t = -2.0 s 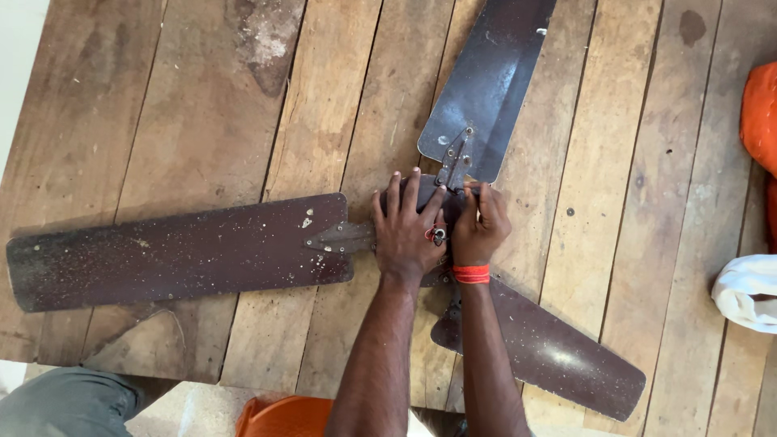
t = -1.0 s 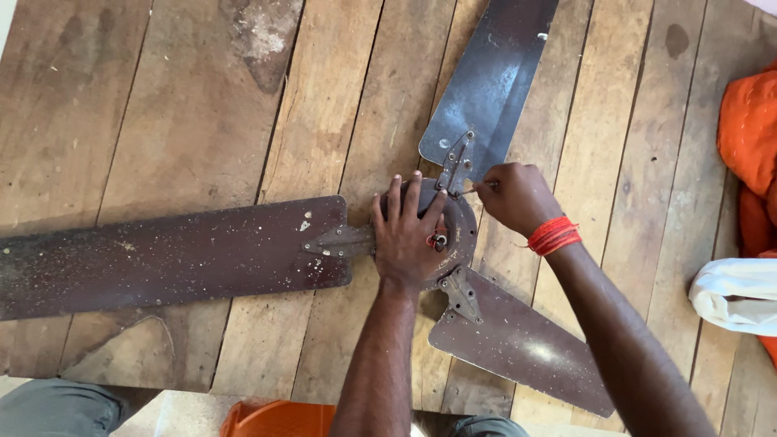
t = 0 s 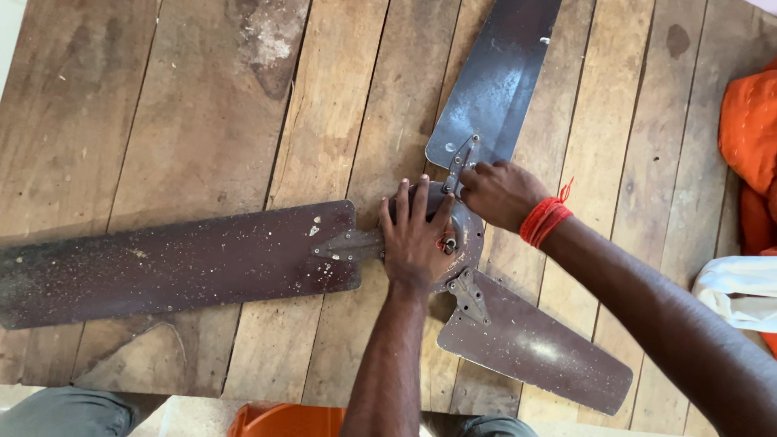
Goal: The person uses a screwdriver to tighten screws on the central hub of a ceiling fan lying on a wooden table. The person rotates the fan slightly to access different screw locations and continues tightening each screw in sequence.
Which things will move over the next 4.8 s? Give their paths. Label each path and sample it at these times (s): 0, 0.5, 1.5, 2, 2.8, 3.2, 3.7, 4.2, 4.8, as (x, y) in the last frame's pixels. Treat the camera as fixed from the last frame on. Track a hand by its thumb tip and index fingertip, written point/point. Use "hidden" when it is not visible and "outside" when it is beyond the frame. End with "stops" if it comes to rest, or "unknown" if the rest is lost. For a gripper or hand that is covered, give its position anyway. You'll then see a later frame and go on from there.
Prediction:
small metal screwdriver tool: (469, 180) (471, 192) (488, 202) stops
right hand: (480, 197)/(479, 196) (488, 201)/(469, 190) (477, 200)/(499, 182) (486, 200)/(533, 188) (480, 197)/(503, 183) (489, 199)/(497, 196) (482, 199)/(487, 195) (492, 204)/(492, 192) (485, 198)/(497, 198)

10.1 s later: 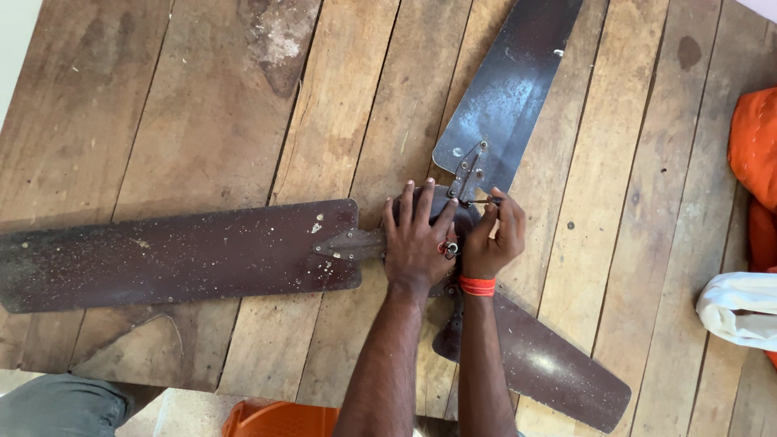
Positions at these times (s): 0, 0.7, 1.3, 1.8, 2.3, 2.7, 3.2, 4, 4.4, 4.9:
small metal screwdriver tool: (486, 202) (483, 206) (481, 204) (480, 203) (479, 203) (478, 203) (479, 203) (476, 192) (473, 188) (481, 191)
right hand: (495, 204)/(497, 196) (480, 205)/(486, 203) (474, 204)/(483, 201) (471, 204)/(480, 204) (471, 204)/(481, 203) (472, 202)/(484, 199) (475, 201)/(485, 199) (480, 190)/(480, 183) (477, 193)/(476, 191) (485, 192)/(484, 194)

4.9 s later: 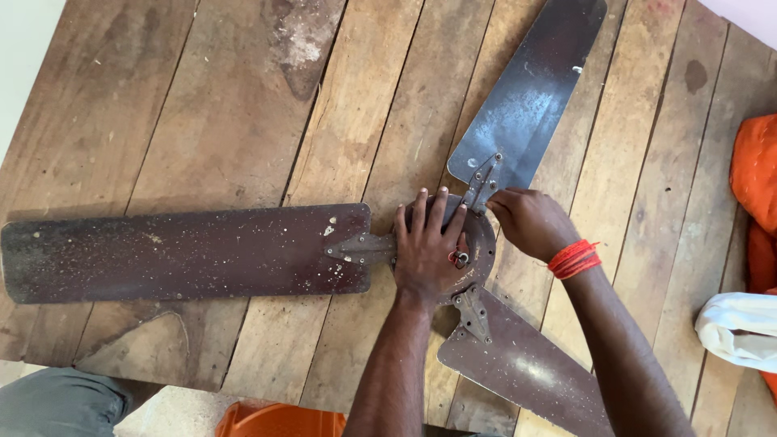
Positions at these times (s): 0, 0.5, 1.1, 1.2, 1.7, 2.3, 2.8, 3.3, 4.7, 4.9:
small metal screwdriver tool: (489, 204) (482, 204) (487, 203) (486, 202) (485, 202) (481, 205) (486, 200) (478, 203) (471, 193) (472, 188)
right hand: (493, 205)/(492, 207) (483, 204)/(482, 204) (488, 205)/(481, 205) (481, 204)/(482, 207) (487, 204)/(487, 214) (483, 203)/(485, 212) (484, 204)/(488, 214) (494, 205)/(478, 203) (477, 203)/(486, 207) (481, 203)/(487, 208)

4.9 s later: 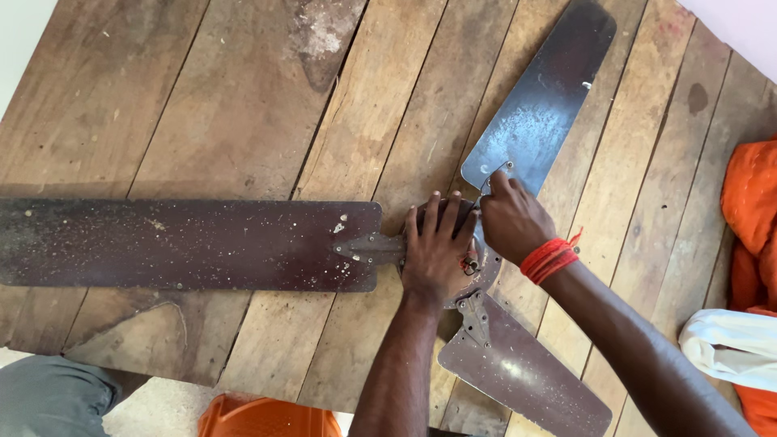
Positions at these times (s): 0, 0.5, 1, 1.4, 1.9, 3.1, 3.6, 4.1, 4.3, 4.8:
small metal screwdriver tool: (482, 194) (498, 193) (502, 206) (503, 204) (495, 207) (503, 207) (494, 202) (496, 210) (497, 212) (490, 209)
right hand: (490, 210)/(495, 215) (488, 197)/(500, 177) (502, 202)/(507, 197) (506, 208)/(515, 205) (503, 201)/(506, 196) (498, 207)/(508, 202) (500, 205)/(508, 196) (497, 208)/(505, 206) (495, 211)/(505, 205) (487, 206)/(499, 203)

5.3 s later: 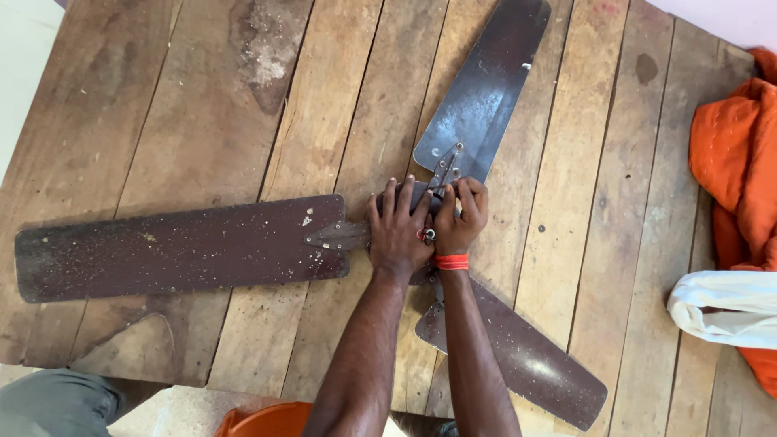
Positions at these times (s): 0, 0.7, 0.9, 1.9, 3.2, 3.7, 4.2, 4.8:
small metal screwdriver tool: (446, 191) (444, 186) (445, 189) (398, 168) (449, 192) (449, 190) (450, 192) (451, 196)
right hand: (450, 187)/(455, 179) (448, 186)/(453, 176) (445, 186)/(450, 178) (409, 164)/(413, 156) (453, 188)/(462, 176) (451, 186)/(462, 172) (450, 185)/(458, 176) (449, 187)/(456, 183)

